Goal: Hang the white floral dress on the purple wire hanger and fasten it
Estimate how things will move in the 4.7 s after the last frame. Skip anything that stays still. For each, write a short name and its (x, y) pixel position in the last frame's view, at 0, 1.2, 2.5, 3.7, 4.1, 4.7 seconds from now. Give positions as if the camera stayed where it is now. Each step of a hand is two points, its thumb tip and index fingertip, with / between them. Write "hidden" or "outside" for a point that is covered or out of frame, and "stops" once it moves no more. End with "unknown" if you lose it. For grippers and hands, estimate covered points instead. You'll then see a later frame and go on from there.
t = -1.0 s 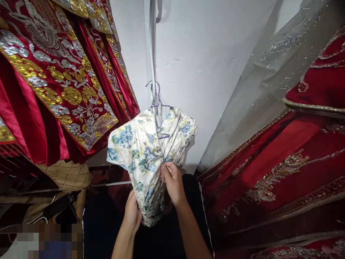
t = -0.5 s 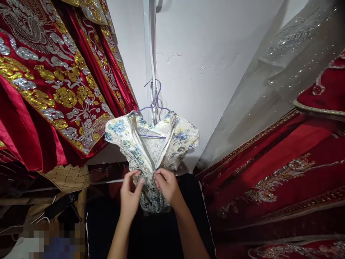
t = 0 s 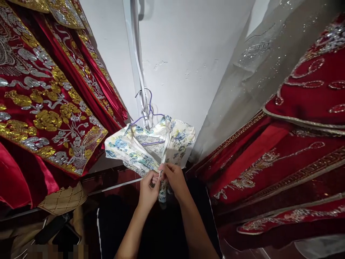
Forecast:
white floral dress: (154, 155) (154, 147) (153, 165) (162, 195) (165, 183) (143, 175)
purple wire hanger: (150, 121) (153, 114) (152, 123) (147, 119) stops
left hand: (161, 178)/(161, 181) (145, 124)/(146, 125) unknown
right hand: (162, 165)/(160, 172) (157, 137)/(158, 144) (162, 168)/(163, 174) (156, 183)/(152, 178) (163, 159)/(160, 147) (161, 140)/(158, 127)

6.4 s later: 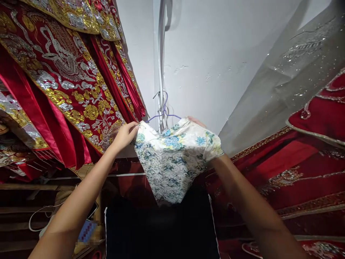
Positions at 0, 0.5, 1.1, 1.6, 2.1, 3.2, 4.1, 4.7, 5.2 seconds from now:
white floral dress: (174, 157) (173, 146) (153, 203) (153, 162) (165, 155) (157, 151) (162, 153) (160, 155) (165, 170)
purple wire hanger: (164, 117) (177, 100) (151, 152) (152, 123) (165, 121) (159, 120) stops
left hand: (139, 129)/(140, 131) (142, 116)/(142, 111) (159, 170)/(149, 168) (147, 115)/(137, 126) (163, 113)/(153, 122) (160, 166)/(161, 168) (160, 128)/(161, 129) (134, 155)/(134, 158) (164, 145)/(166, 144)
right hand: (198, 120)/(189, 120) (213, 132)/(210, 129) (163, 222)/(158, 199) (201, 180)/(195, 181) (181, 167)/(175, 172) (160, 164)/(159, 172) (161, 130)/(160, 136) (162, 160)/(161, 167) (162, 155)/(157, 155)

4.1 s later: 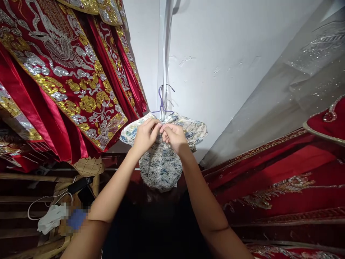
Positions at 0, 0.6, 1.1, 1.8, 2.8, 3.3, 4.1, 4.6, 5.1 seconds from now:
white floral dress: (162, 151) (160, 152) (164, 169) (156, 166) (175, 152) (164, 157) (149, 196) (138, 179) (162, 152)
purple wire hanger: (163, 114) (163, 114) (163, 114) (163, 114) (163, 113) (162, 114) (155, 150) (146, 145) (165, 111)
left hand: (162, 125)/(163, 125) (133, 151)/(133, 154) (165, 143)/(167, 141) (134, 157)/(130, 157) (134, 121)/(134, 119) (132, 120)/(136, 118) (175, 129)/(181, 130) (165, 133)/(169, 125) unknown
right hand: (162, 126)/(161, 133) (162, 158)/(161, 165) (162, 153)/(157, 152) (171, 141)/(166, 136) (202, 131)/(202, 135) (216, 123)/(193, 125) (161, 148)/(165, 130) (170, 149)/(173, 127) (186, 131)/(193, 110)

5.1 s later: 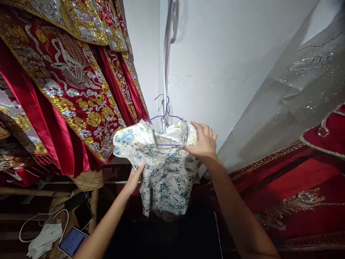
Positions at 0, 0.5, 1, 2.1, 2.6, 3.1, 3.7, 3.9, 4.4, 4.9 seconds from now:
white floral dress: (163, 165) (152, 165) (155, 160) (160, 161) (155, 159) (177, 157) (164, 188) (162, 183) (156, 180) (170, 173)
purple wire hanger: (166, 124) (164, 127) (162, 129) (162, 129) (162, 129) (162, 129) (162, 129) (162, 129) (162, 129) (180, 132)
right hand: (186, 144)/(193, 123) (163, 173)/(161, 180) (166, 176)/(167, 187) (168, 135)/(168, 143) (162, 162)/(160, 168) (179, 170)/(177, 178) (158, 179)/(157, 172) (170, 154)/(170, 151) (175, 145)/(178, 149) (184, 154)/(184, 150)

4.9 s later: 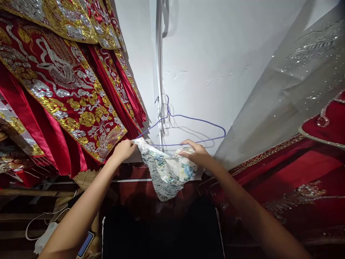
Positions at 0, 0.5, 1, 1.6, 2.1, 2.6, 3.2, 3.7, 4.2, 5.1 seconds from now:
white floral dress: (167, 170) (161, 172) (157, 172) (158, 170) (147, 168) (147, 174) (167, 166) (177, 157) (171, 158) (162, 177)
purple wire hanger: (175, 128) (170, 129) (169, 130) (168, 128) (161, 128) (163, 131) (167, 125) (164, 119) (163, 119) (147, 144)
left hand: (137, 147)/(135, 151) (130, 137)/(131, 142) (133, 137)/(134, 138) (129, 143)/(125, 142) (121, 143)/(123, 132) (129, 128)/(130, 118) (146, 129)/(143, 136) (134, 130)/(135, 137) (131, 139)/(133, 136) (160, 151)/(155, 141)
right hand: (181, 151)/(181, 147) (179, 150)/(177, 149) (177, 160)/(174, 148) (175, 148)/(182, 153) (172, 146)/(179, 150) (167, 155)/(177, 160) (202, 142)/(201, 132) unknown

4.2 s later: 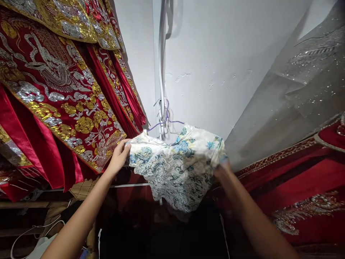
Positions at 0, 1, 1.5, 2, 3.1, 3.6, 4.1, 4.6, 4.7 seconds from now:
white floral dress: (175, 165) (170, 190) (140, 197) (161, 171) (162, 169) (151, 170) (150, 167) (152, 170) (151, 172)
purple wire hanger: (166, 124) (151, 152) (159, 153) (162, 125) (169, 130) (161, 125) stops
left hand: (132, 145)/(133, 142) (164, 159)/(159, 148) (148, 130)/(162, 130) (130, 166)/(134, 164) (146, 174)/(145, 170) (140, 182)/(140, 181) (140, 185)/(140, 184) (138, 187)/(141, 182) (140, 188)/(143, 182)
right hand: (200, 144)/(194, 144) outside/(164, 214) (185, 148)/(186, 152) (194, 129)/(195, 132) (210, 126)/(206, 132) (181, 154)/(183, 152) (165, 136)/(169, 144) (164, 178)/(164, 182) (163, 177)/(163, 181)

